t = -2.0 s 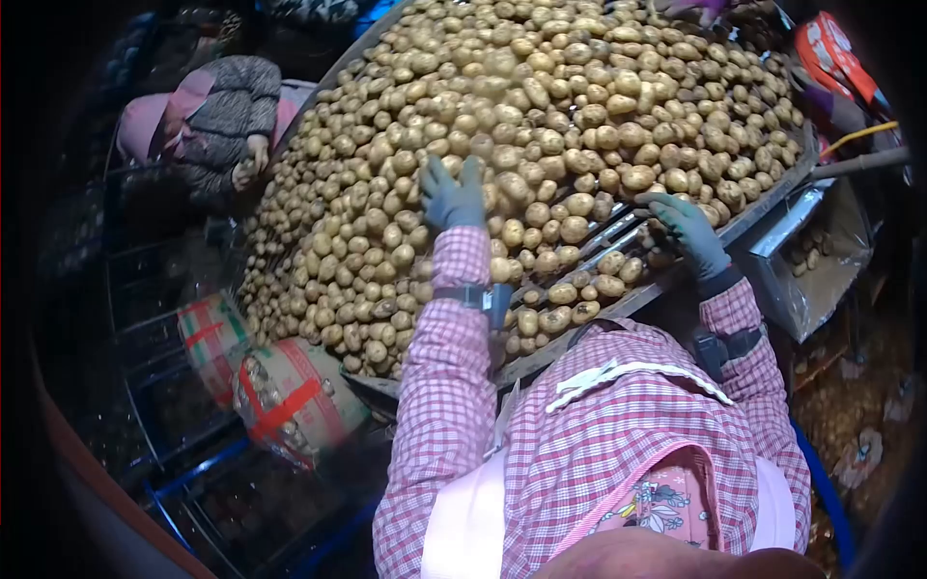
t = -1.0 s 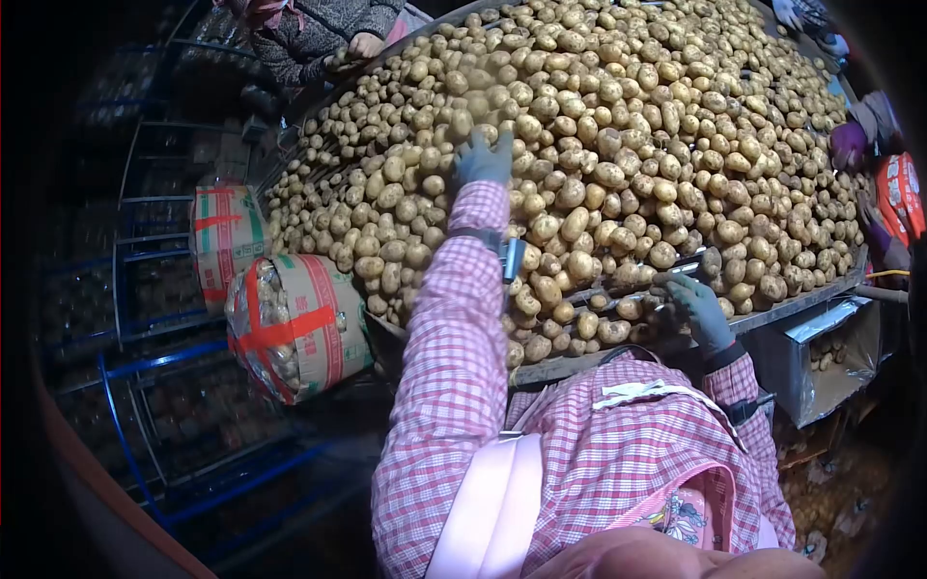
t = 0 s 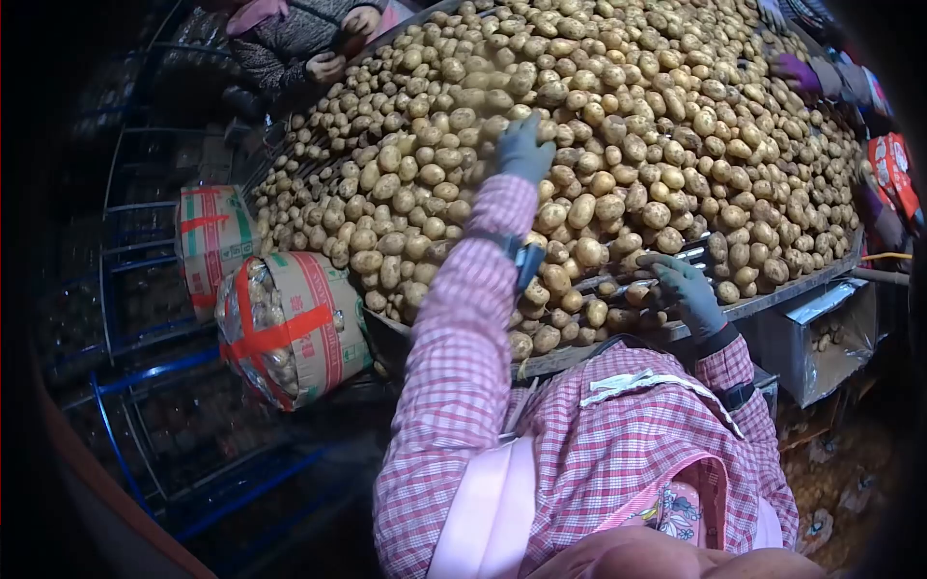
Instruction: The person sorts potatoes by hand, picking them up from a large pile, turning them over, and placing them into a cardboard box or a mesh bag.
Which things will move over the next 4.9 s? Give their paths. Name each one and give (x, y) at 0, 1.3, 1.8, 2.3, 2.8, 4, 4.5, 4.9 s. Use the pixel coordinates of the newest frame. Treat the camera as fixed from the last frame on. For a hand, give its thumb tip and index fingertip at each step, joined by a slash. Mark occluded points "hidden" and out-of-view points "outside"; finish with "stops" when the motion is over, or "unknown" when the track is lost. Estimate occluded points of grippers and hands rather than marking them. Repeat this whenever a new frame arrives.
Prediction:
dark scoop: (385, 342) (385, 342) (385, 342) (385, 342) (385, 342) (385, 342) (407, 354) (391, 416)
yellow potato: hidden (552, 218) (734, 321) (812, 386) hidden hidden hidden hidden
yellow potato: hidden (624, 266) (754, 331) (815, 403) hidden hidden hidden hidden
left hand: (549, 140)/(531, 118) (542, 192)/(574, 178) (723, 284)/(730, 274) (721, 298)/(724, 296) (664, 316)/(676, 297) (538, 203)/(515, 175) (410, 386)/(407, 385) (406, 446)/(403, 449)
right hand: (660, 268)/(644, 265) (640, 235)/(595, 230) (774, 310)/(735, 295) (827, 403)/(821, 381) (853, 316)/(847, 300) (558, 217)/(544, 204) (595, 229)/(575, 228) (589, 242)/(570, 245)

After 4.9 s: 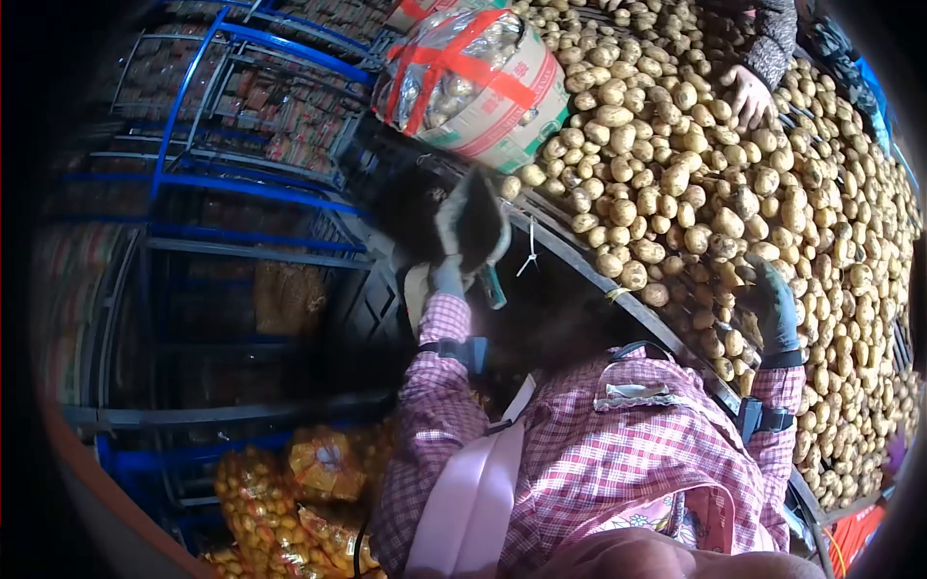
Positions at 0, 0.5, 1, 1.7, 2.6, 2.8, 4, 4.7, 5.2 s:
dark scoop: (472, 224) (397, 167) (377, 151) hidden hidden hidden hidden hidden hidden
pair of potatoes: hidden hidden hidden hidden (768, 324) (775, 397) hidden hidden hidden
left hand: (461, 256)/(453, 257) (370, 185)/(376, 179) (408, 149)/(407, 148) (639, 125)/(640, 88) (776, 332)/(793, 307) (782, 387)/(791, 375) (766, 319)/(764, 314) (725, 237)/(732, 208) (688, 173)/(694, 167)
right hand: (767, 270)/(751, 257) (760, 274)/(749, 263) (722, 236)/(709, 228) (692, 256)/(677, 251) (794, 323)/(775, 294) (800, 398)/(785, 373) outside/(758, 572) (775, 270)/(770, 259) (733, 230)/(739, 214)

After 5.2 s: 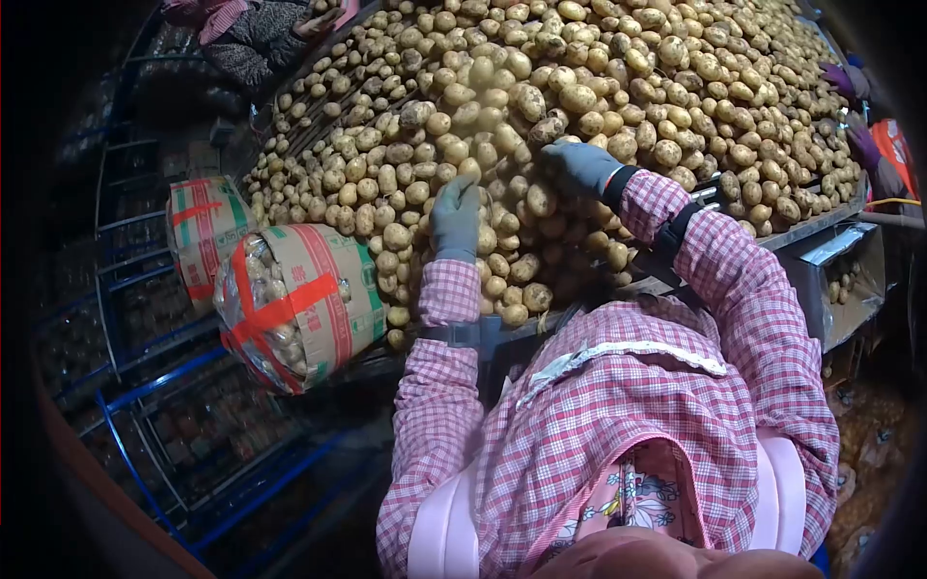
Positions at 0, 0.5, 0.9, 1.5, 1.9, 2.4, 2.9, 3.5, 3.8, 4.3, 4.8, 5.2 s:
oval potato: hidden (673, 191) (672, 206) (737, 219) (796, 277) (843, 395) hidden hidden hidden hidden hidden hidden
yellow potato: hidden hidden (656, 169) (741, 185) (805, 247) (858, 388) hidden hidden hidden hidden hidden hidden
yellow potato: hidden hidden (600, 121) (707, 176) (789, 246) (851, 377) hidden hidden hidden hidden hidden hidden
oval potato: hidden hidden hidden hidden hidden hidden hidden (708, 162) (735, 221) (757, 256) (748, 252) (788, 260)
long potato: hidden hidden hidden hidden hidden hidden hidden (588, 185) (645, 199) hidden hidden hidden
left hand: (474, 188)/(473, 176) (544, 103)/(532, 80) (610, 117)/(601, 87) (707, 170)/(705, 157) (767, 222)/(768, 214) (735, 218)/(736, 212) (653, 227)/(655, 213) (599, 201)/(586, 173) (641, 190)/(636, 177) (679, 179)/(678, 166) (651, 262)/(667, 238) (689, 189)/(694, 170)
right hand: (553, 175)/(542, 157) (678, 151)/(652, 158) (668, 163)/(650, 175) (759, 186)/(729, 180) (802, 265)/(800, 239) (858, 394)/(857, 382) (782, 199)/(765, 188) (718, 149)/(699, 144) (725, 212)/(723, 194) (756, 223)/(741, 217) (744, 220)/(731, 207) (701, 199)/(698, 186)

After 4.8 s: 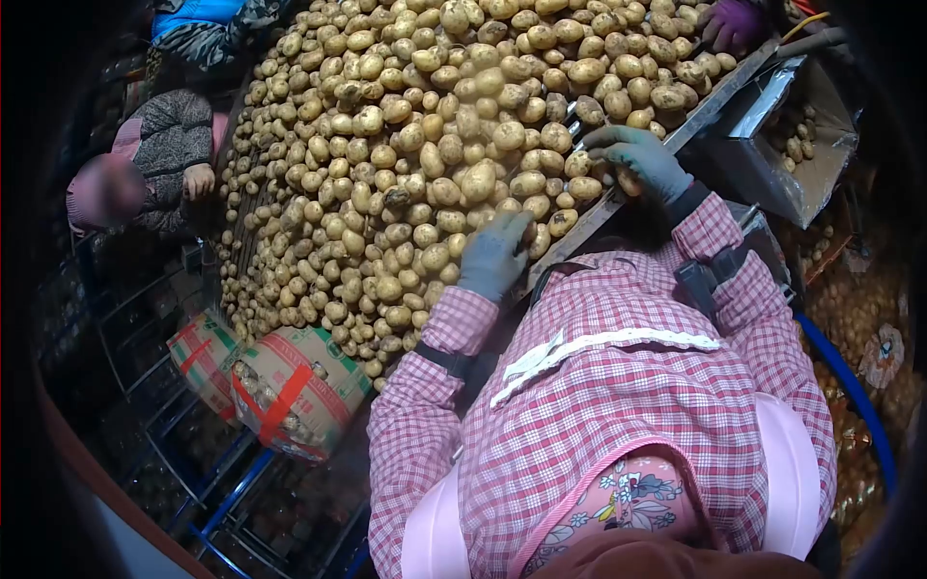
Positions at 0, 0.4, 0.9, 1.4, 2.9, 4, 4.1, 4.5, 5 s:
oval potato: (629, 179) (684, 163) (751, 146) hidden hidden hidden hidden hidden hidden
pair of potatoes: hidden hidden hidden hidden (576, 34) (803, 102) (809, 111) hidden hidden
left hand: (524, 246)/(528, 214) (508, 164)/(505, 140) (507, 86)/(501, 64) (425, 49)/(385, 52) outside (361, 87)/(354, 82) (350, 96)/(336, 91) (462, 10)/outside (411, 2)/outside
right hand: (605, 148)/(586, 141) (552, 151)/(551, 134) (755, 98)/(742, 87) (699, 64)/(687, 47) (577, 7)/(560, 5) (812, 91)/(799, 74) (827, 103)/(819, 90) outside (562, 4)/(545, 12)

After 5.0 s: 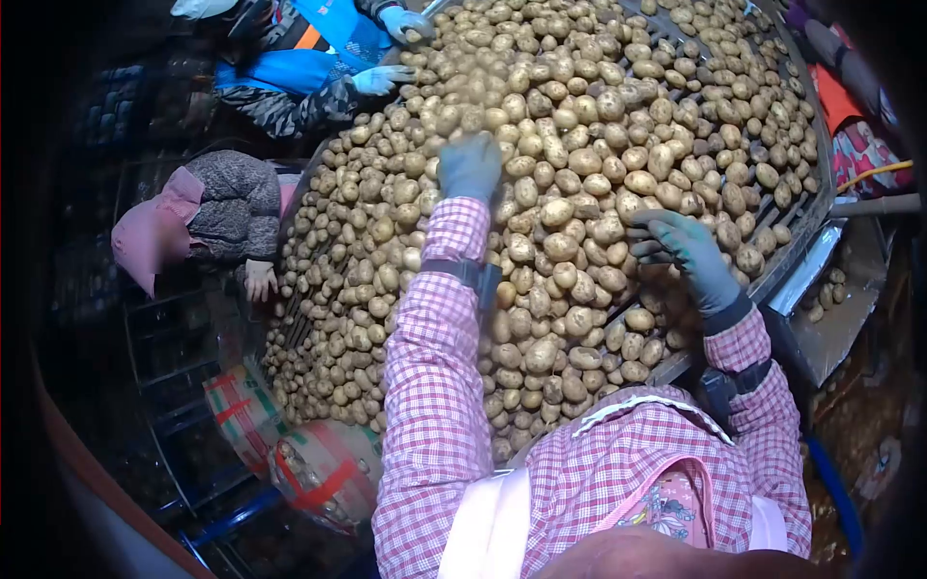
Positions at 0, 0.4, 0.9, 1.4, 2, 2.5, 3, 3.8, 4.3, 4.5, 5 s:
round potato: hidden hidden hidden (585, 175) (651, 258) (764, 340) hidden hidden hidden hidden hidden
oval potato: hidden hidden hidden hidden hidden hidden hidden hidden (609, 125) (646, 148) (684, 204)
left hand: (497, 147)/(481, 133) (561, 226)/(557, 201) (591, 184)/(588, 163) (580, 178)/(592, 158) (629, 225)/(655, 234) (766, 315)/(765, 305) (732, 350)/(740, 317) (653, 215)/(642, 172) (511, 99)/(505, 86) (568, 66)/(563, 51) (543, 133)/(537, 125)
right hand: (656, 223)/(636, 218) (608, 275)/(592, 273) (687, 178)/(681, 166) (648, 167)/(651, 140) (669, 258)/(653, 238) (781, 355)/(769, 319) (864, 324)/(861, 300) (634, 120)/(637, 128) (607, 110)/(596, 111) (661, 123)/(633, 121) (671, 174)/(651, 164)

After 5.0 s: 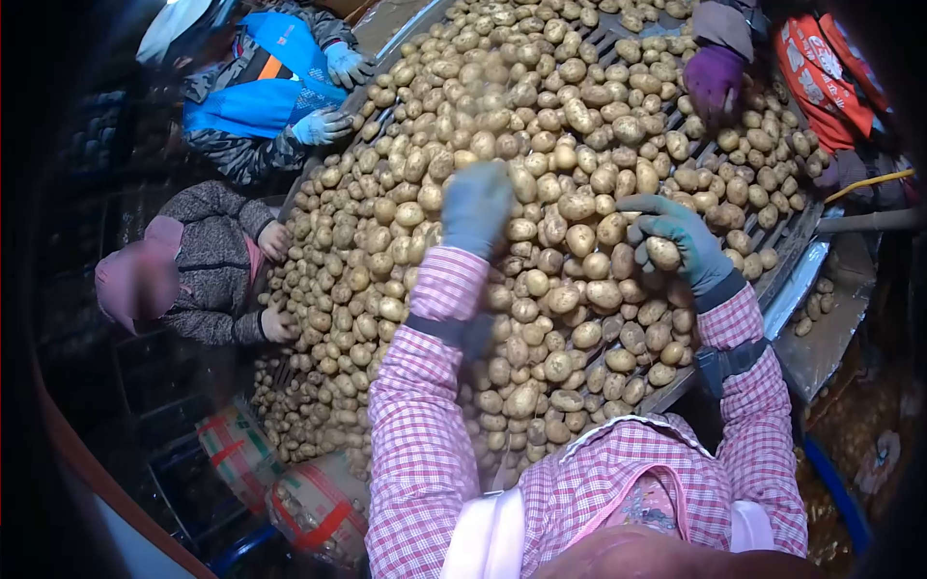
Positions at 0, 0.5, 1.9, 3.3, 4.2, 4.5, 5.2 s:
oval potato: (662, 252) (643, 267) (665, 346) hidden hidden hidden hidden
left hand: (510, 180)/(505, 170) (497, 175)/(487, 163) (624, 293)/(630, 274) (441, 297)/(425, 279) (415, 449)/(379, 438) (433, 422)/(384, 405) (487, 298)/(427, 279)
right hand: (648, 221)/(626, 209) (628, 230)/(608, 230) (659, 301)/(634, 308) (631, 365)/(614, 359) (520, 464)/(505, 455) (484, 470)/(468, 440) (528, 396)/(514, 358)

